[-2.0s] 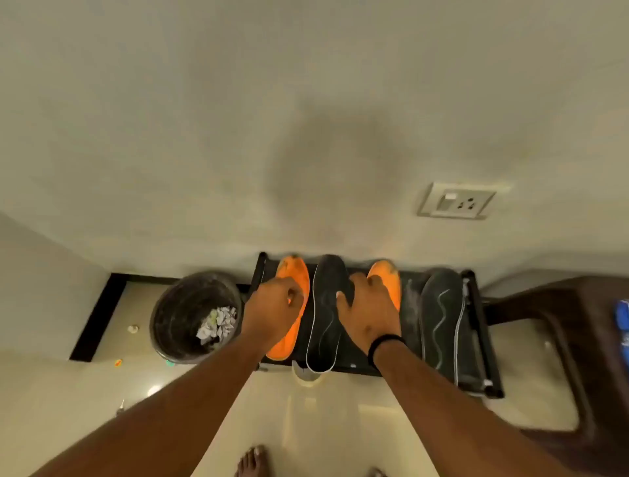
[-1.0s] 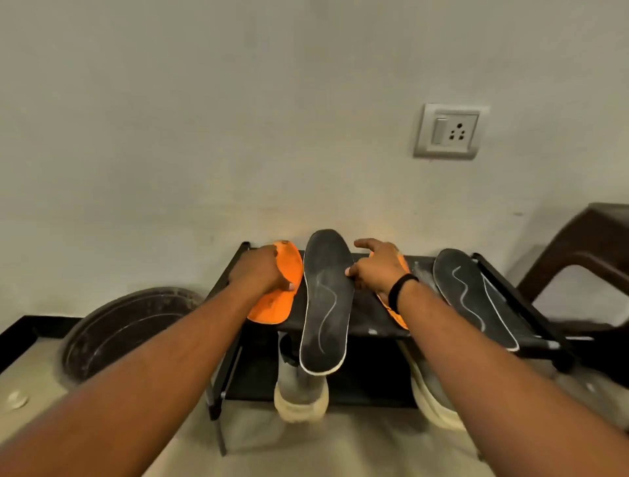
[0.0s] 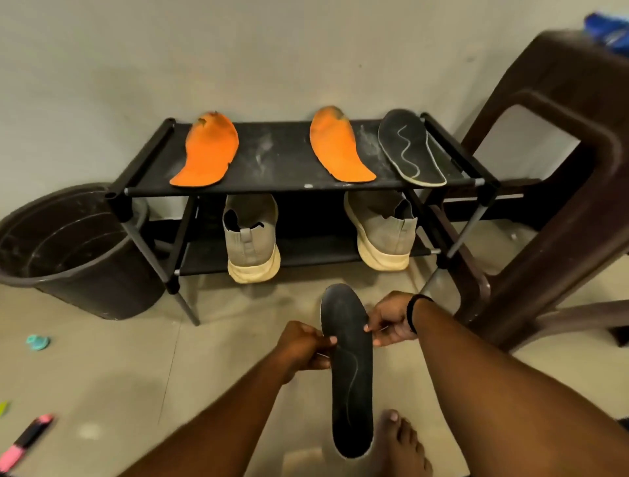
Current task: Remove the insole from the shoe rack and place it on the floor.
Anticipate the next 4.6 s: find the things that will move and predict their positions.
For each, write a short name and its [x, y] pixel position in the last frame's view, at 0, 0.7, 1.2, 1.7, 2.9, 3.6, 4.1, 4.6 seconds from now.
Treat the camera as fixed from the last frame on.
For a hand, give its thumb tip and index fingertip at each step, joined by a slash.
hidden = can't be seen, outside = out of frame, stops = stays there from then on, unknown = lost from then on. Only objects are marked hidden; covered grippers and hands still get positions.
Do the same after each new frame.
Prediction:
black insole with faint wavy line: [350, 369] [367, 341] [370, 338] [370, 338] [370, 338] [384, 313] [392, 311] [393, 329]
black insole with bold wavy line: [410, 148] [410, 148] [410, 148] [409, 139] [316, 361] [356, 332] stops
left hand: [334, 340]/[329, 346] [361, 315]/[355, 323] [384, 153]/[385, 175] [405, 152]/[391, 150] [304, 375]/[298, 376] [346, 346]/[345, 334] [352, 346]/[341, 341] [317, 248]/[312, 269]
right hand: [372, 335]/[365, 332] [385, 320]/[384, 314] [388, 237]/[382, 237] [435, 160]/[436, 167] [337, 373]/[333, 372] [372, 345]/[380, 336] [390, 345]/[398, 336] [307, 266]/[316, 282]

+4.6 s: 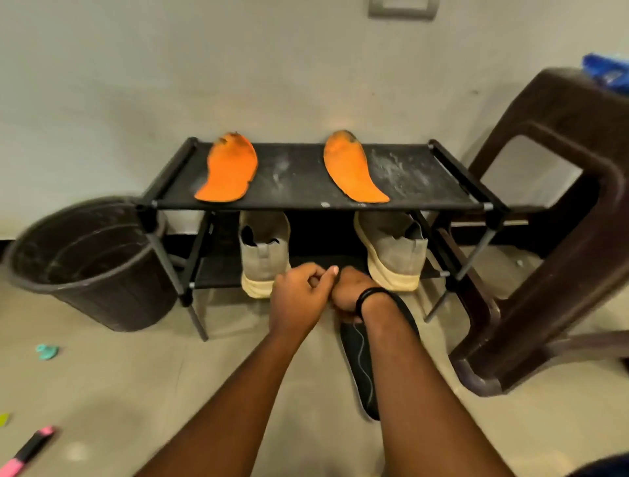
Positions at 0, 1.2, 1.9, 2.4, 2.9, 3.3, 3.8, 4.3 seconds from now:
deep orange insole: [229, 169] [239, 166] [330, 351] [312, 366] [313, 379] [324, 357] [320, 354] [311, 360]
worn light orange insole: [351, 168] [330, 166] [285, 454] [287, 378] [287, 370] [277, 361] [284, 361] [281, 370]
left hand: [332, 266]/[327, 286] [229, 144]/[219, 132] [314, 379]/[315, 371] [306, 381]/[298, 383] [293, 383]/[278, 378] [268, 366]/[263, 365] [269, 373]/[262, 361] [270, 314]/[268, 311]
right hand: [322, 283]/[330, 300] [348, 171]/[337, 162] [302, 455]/[300, 445] [311, 393]/[306, 400] [324, 384]/[327, 378] [346, 361]/[337, 353] [339, 361]/[335, 351] [306, 312]/[299, 311]

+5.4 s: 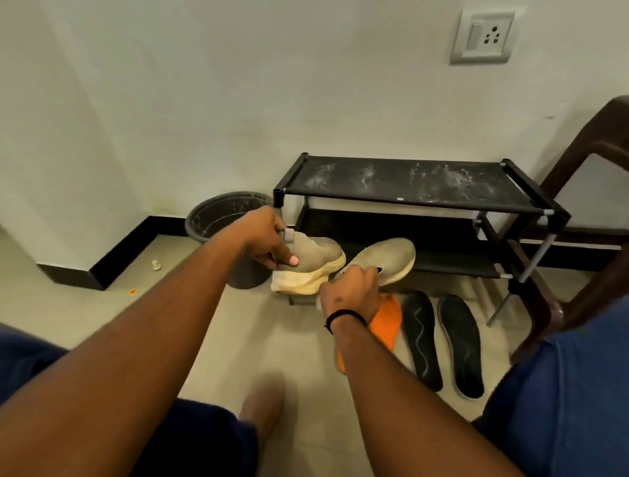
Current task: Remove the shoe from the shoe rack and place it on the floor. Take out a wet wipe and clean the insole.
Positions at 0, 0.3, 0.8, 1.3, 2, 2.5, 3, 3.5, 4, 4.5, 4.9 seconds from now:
grey slip-on shoe: [308, 263] [240, 270] [209, 304] [210, 293] [220, 316] stops
grey slip-on shoe: [378, 266] [293, 314] [227, 352] [231, 353] [269, 329] [266, 321] [268, 301] stops
left hand: [294, 263]/[284, 251] [222, 260]/[223, 256] [212, 308]/[195, 308] [237, 309]/[226, 301] [267, 362]/[264, 344] [270, 346]/[260, 333] [302, 288]/[303, 294] [382, 221]/[389, 232] [534, 130]/[543, 143] outside outside
right hand: [335, 282]/[347, 277] [269, 273]/[275, 269] [210, 331]/[225, 325] [241, 301]/[240, 318] [277, 339]/[280, 349] [277, 325]/[274, 327] [312, 286]/[311, 293] [394, 209]/[391, 224] [548, 96]/[535, 121] outside outside

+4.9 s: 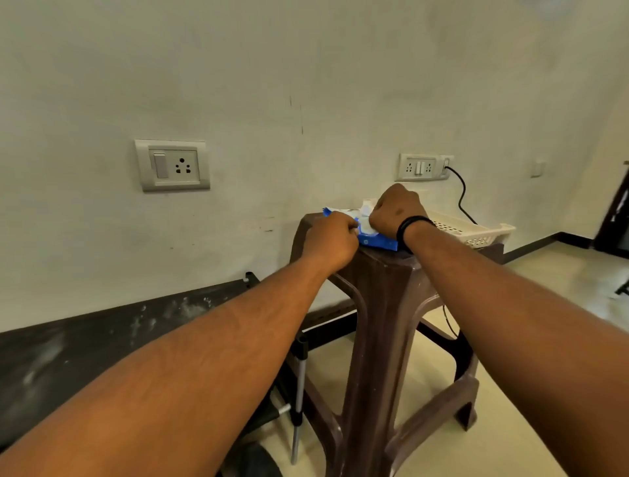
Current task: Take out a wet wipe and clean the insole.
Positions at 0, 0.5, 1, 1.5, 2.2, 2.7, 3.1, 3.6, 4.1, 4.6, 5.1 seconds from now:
worn light orange insole: outside outside outside outside outside outside outside [64, 419] [58, 405] stops
white wet wipe: [369, 211] [303, 199] [62, 357] outside outside outside outside [27, 323] [99, 328] [86, 297] [110, 313]
left hand: [351, 226]/[354, 224] [292, 192]/[296, 170] [58, 344]/[74, 344] outside outside outside outside [50, 299]/[48, 283] [69, 313]/[64, 302] [69, 305]/[77, 290] [83, 279]/[86, 280]
right hand: [377, 216]/[379, 215] [299, 174]/[308, 177] [83, 345]/[94, 340] outside outside outside outside [57, 321]/[65, 320] [130, 316]/[122, 317] [115, 279]/[94, 285] [67, 283]/[77, 274]

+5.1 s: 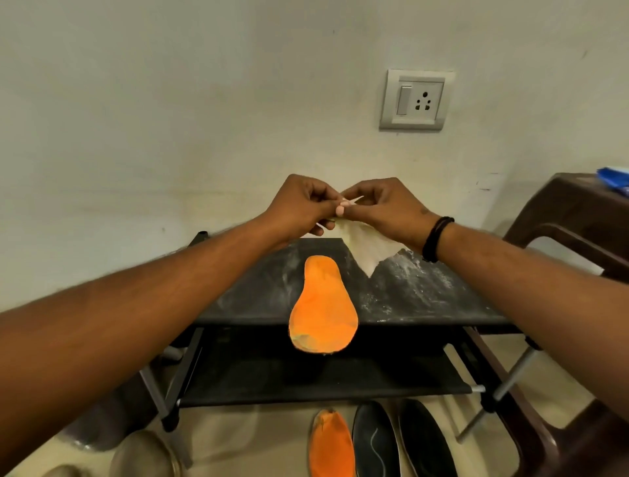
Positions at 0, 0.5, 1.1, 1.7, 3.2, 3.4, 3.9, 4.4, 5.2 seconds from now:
worn light orange insole: [322, 307] [323, 308] [313, 287] [304, 288] [305, 290] [305, 290] [304, 290] [303, 290] [308, 292]
white wet wipe: [365, 241] [364, 252] [379, 277] hidden [361, 275] hidden hidden hidden [349, 268]
left hand: [342, 205]/[342, 207] [344, 287]/[303, 275] [323, 300]/[327, 275] [331, 298]/[327, 289] [329, 295]/[329, 288] [329, 298]/[330, 291] [329, 297]/[329, 289] [331, 302]/[318, 295] [330, 300]/[319, 296]
right hand: [337, 206]/[337, 199] [343, 226]/[342, 229] [356, 250]/[349, 250] [340, 288]/[333, 287] [366, 273]/[364, 278] [335, 291]/[333, 296] [339, 284]/[337, 290] [335, 282]/[333, 287] [356, 265]/[359, 262]

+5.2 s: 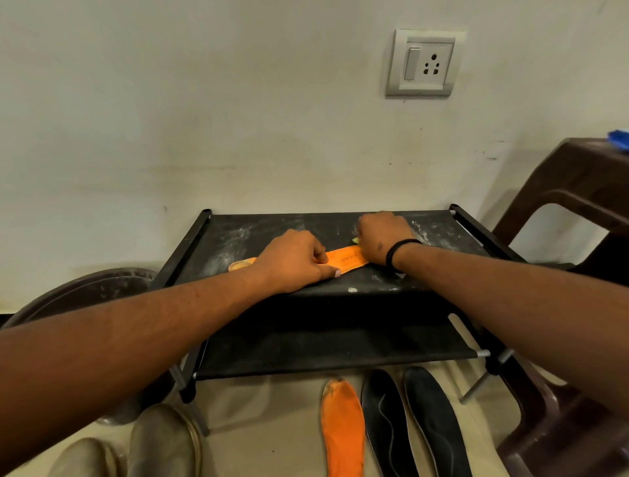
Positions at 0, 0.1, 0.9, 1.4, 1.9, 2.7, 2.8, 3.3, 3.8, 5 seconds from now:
white wet wipe: [357, 241] [350, 243] [344, 261] [348, 264] [364, 267] [361, 257] [345, 263] [345, 260] hidden [366, 245]
left hand: [340, 272]/[328, 269] [340, 272]/[328, 269] [338, 271]/[328, 268] [338, 272]/[328, 266] [338, 272]/[328, 267] [325, 264]/[325, 267] stops
right hand: [363, 237]/[366, 235] [351, 243]/[351, 244] [360, 258]/[349, 261] [361, 261]/[349, 264] [373, 258]/[360, 263] [369, 253]/[364, 257] [360, 258]/[348, 260] [355, 257]/[343, 261] [342, 257]/[334, 263] [379, 241]/[366, 245]

